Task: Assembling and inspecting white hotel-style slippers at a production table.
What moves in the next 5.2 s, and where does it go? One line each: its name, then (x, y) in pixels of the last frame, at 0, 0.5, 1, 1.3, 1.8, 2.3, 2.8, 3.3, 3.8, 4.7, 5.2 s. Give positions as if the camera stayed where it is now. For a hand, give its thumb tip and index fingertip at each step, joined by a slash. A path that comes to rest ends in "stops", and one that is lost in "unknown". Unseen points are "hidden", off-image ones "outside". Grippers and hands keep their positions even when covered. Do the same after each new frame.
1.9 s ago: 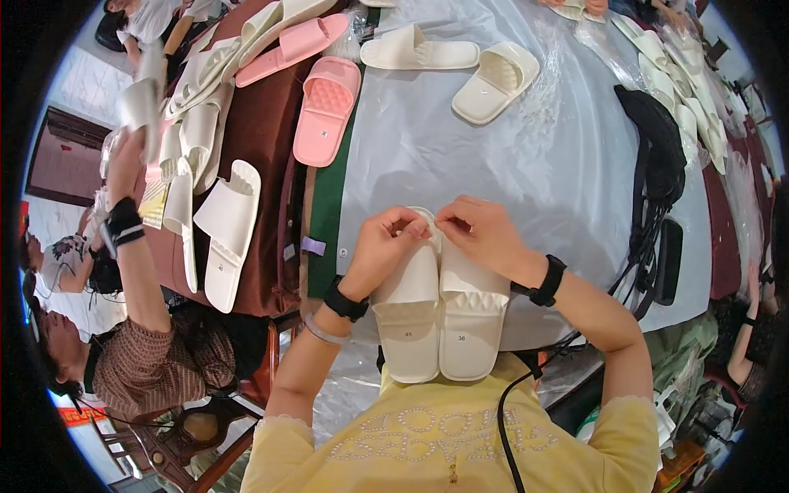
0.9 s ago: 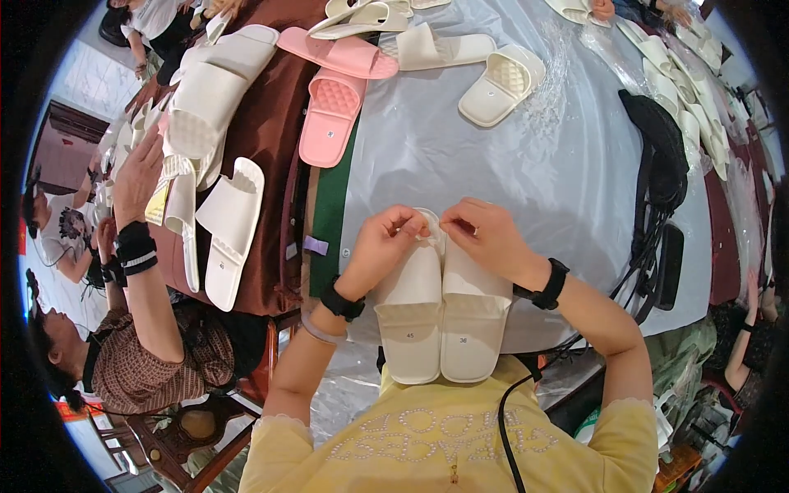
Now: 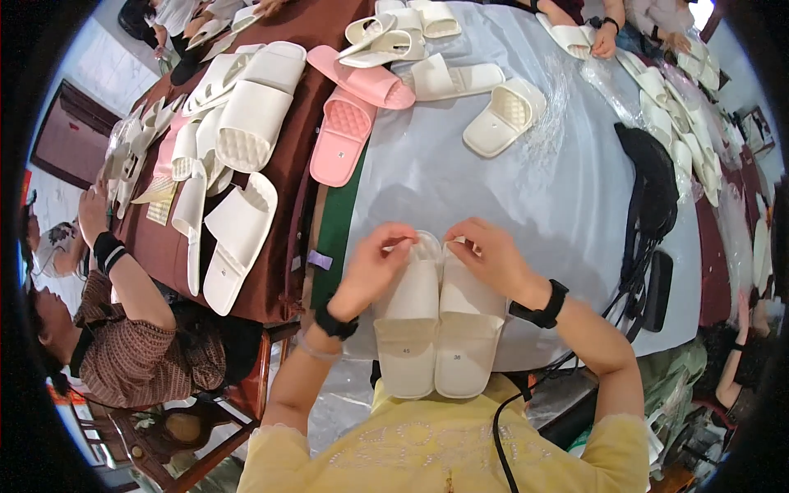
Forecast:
white slipper, size 40 sticker: (409, 317) (397, 322) (673, 137) (768, 205) (749, 323) hidden hidden hidden hidden hidden hidden
white slipper, size 38 sticker: (470, 320) (459, 331) (660, 250) (738, 218) hidden hidden hidden hidden hidden hidden hidden
white slipper: (239, 240) (239, 240) (252, 210) (222, 210) (525, 223) (599, 162) (745, 252) hidden hidden hidden hidden
white slipper: (190, 222) (190, 222) (190, 222) (190, 222) (473, 107) (666, 252) hidden hidden hidden hidden hidden
white slipper, size 38 sticker: (259, 105) (259, 105) (259, 105) (259, 105) (259, 105) (259, 105) (262, 99) (394, 280) (464, 289) (463, 278) (435, 273)
white slipper: hidden hidden hidden hidden hidden hidden hidden (489, 256) (559, 319) (533, 269) (532, 267)
left hand: (409, 243)/(413, 236) (222, 281)/(207, 264) (233, 220)/(235, 196) (190, 204)/(198, 195) (494, 191)/(479, 145) (588, 276)/(603, 209) (275, 133)/(224, 96) (365, 278)/(367, 229) (442, 254)/(440, 225) (429, 272)/(400, 235) (446, 329)/(399, 276)
right hand: (456, 248)/(453, 240) (442, 260)/(432, 252) (748, 213)/(738, 186) (753, 245)/(760, 238) (627, 230)/(667, 140) (695, 245)/(701, 191) (730, 222)/(726, 212) (535, 242)/(545, 183) (615, 303)/(605, 292) (494, 208)/(487, 183) (550, 257)/(537, 219)

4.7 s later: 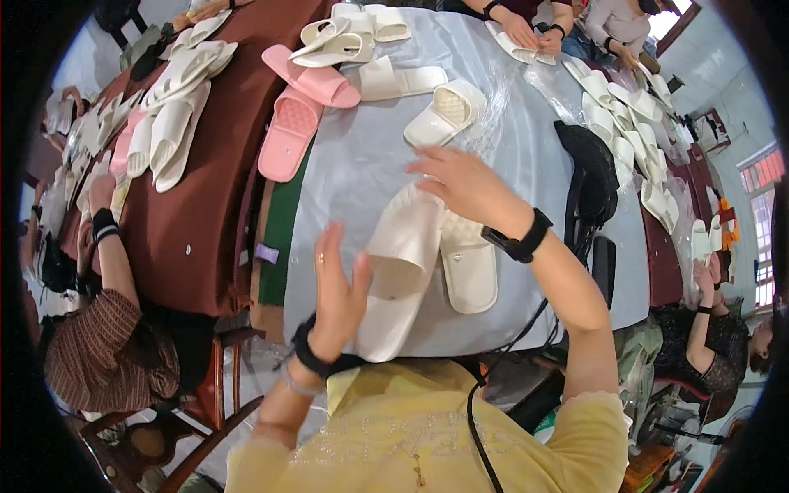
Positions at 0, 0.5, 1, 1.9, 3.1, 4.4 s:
white slipper, size 38 sticker: (401, 265) (375, 264) (387, 247) (388, 257) stops
white slipper: (469, 253) (469, 253) (452, 254) stops
thin clear plastic fastener: hidden hidden (488, 84) (459, 307) (408, 296) (446, 218)
left hand: (368, 260)/(338, 226) (390, 320)/(340, 269) (379, 293)/(369, 254) (432, 293)/(454, 282) (391, 296)/(398, 298) (448, 239)/(449, 248)
right hand: (427, 197)/(420, 174) (486, 243)/(471, 208) (486, 82)/(491, 83) (472, 307)/(463, 312) (479, 287)/(468, 283) (452, 209)/(447, 208)

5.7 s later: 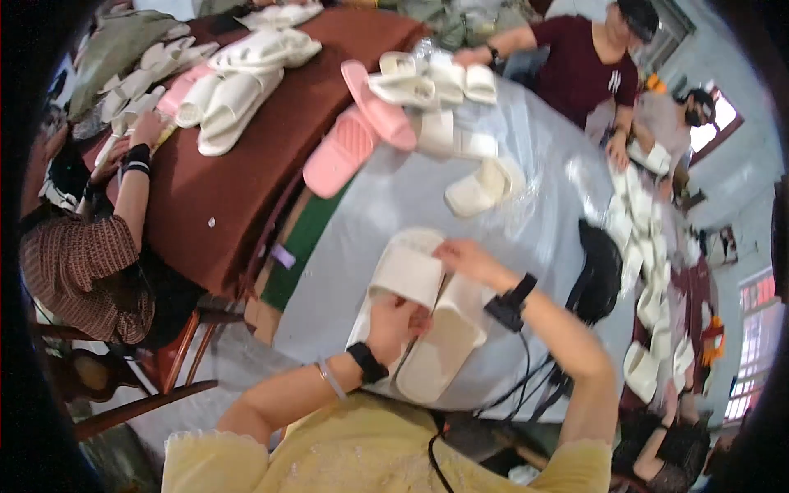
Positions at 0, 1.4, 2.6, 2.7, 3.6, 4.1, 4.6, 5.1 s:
white slipper, size 38 sticker: (397, 296) (391, 315) stops
thin clear plastic fastener: (433, 265) (451, 254) (434, 293) (432, 296) (376, 340) (426, 365) (430, 364) (454, 309)
left hand: (418, 301)/(423, 299) (423, 273)/(424, 265) (406, 268)/(405, 264) (404, 268)/(403, 264) (400, 258)/(398, 252) (415, 351)/(425, 339) (421, 355)/(424, 363) (445, 344)/(445, 348)
right hand: (438, 254)/(435, 252) (467, 252)/(465, 250) (478, 313)/(478, 306) (475, 312)/(474, 307) (383, 382)/(369, 370) (436, 377)/(421, 380) (474, 359)/(470, 356) (465, 313)/(451, 308)

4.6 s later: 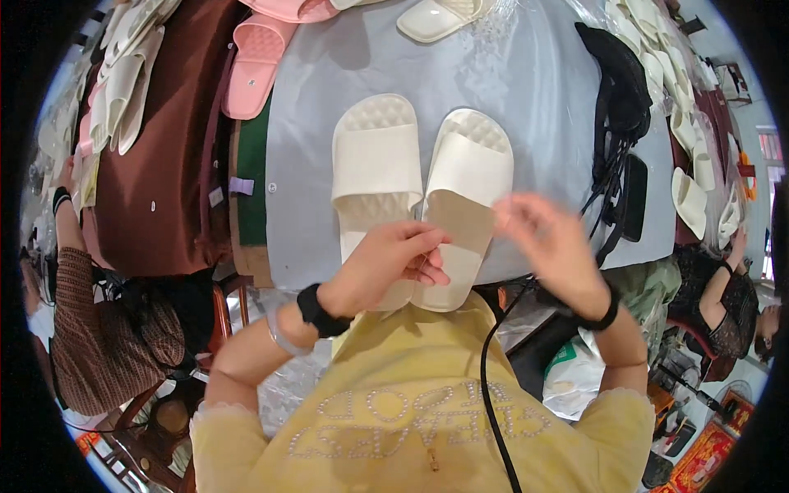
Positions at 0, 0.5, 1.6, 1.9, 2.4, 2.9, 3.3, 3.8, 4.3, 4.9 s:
thin clear plastic fastener: (454, 237) (463, 157) hidden hidden (414, 216) (413, 183) (413, 158) (412, 131) (426, 131) (440, 133)
left hand: (437, 229)/(446, 237) (466, 204)/(467, 208) (333, 244)/(335, 241) (322, 204)/(331, 207) (382, 201)/(389, 203) (386, 190)/(380, 181) (395, 176)/(392, 169) (385, 218)/(380, 205) (424, 136)/(417, 132) (421, 123)/(415, 125)
right hand: (506, 217)/(500, 213) (478, 157)/(459, 156) (467, 114)/(462, 114) (462, 135)/(455, 136) (438, 90)/(443, 106) (404, 133)/(394, 134) (417, 153)/(392, 156) (417, 135)/(415, 133) (434, 126)/(436, 127) (472, 116)/(463, 115)

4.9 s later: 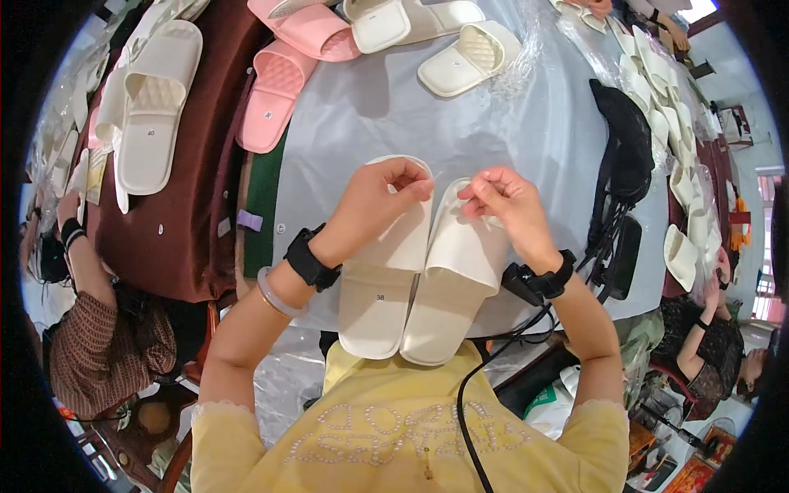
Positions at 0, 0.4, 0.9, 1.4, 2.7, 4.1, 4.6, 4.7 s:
left hand: (430, 187)/(424, 186) (443, 188)/(436, 189) (440, 182)/(437, 182) (448, 191)/(441, 191) (452, 200)/(442, 202) stops
right hand: (479, 180)/(469, 175) (476, 190)/(464, 182) (476, 189)/(465, 185) (475, 188)/(471, 184) (464, 197)/(459, 192) (465, 196)/(458, 192) (467, 198)/(468, 192) (468, 196)/(467, 192)

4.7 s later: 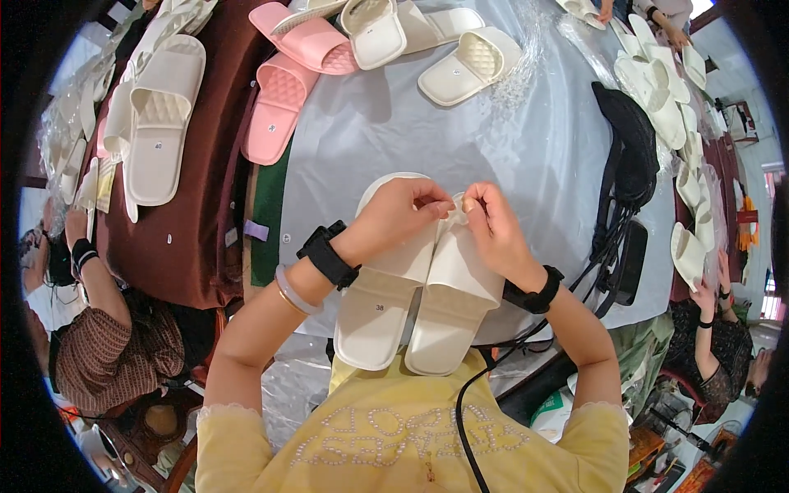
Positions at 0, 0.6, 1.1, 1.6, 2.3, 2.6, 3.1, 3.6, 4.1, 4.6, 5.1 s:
thin clear plastic fastener: (457, 210) (448, 211) (449, 211) (448, 211) (451, 211) (451, 211) (451, 209) (447, 215) stops
left hand: (447, 210)/(445, 208) (441, 209)/(438, 210) (442, 209)/(437, 212) (442, 208)/(437, 214) (440, 207)/(439, 213) (441, 209)/(440, 214) (442, 209)/(440, 212) (441, 214)/(440, 216) (438, 215)/(437, 218) stops
right hand: (469, 205)/(468, 201) (461, 211)/(457, 205) (462, 208)/(458, 202) (461, 208)/(454, 204) (464, 204)/(458, 202) (464, 204)/(458, 202) (465, 205)/(458, 204) (459, 213)/(453, 209) (454, 215)/(449, 209) stops

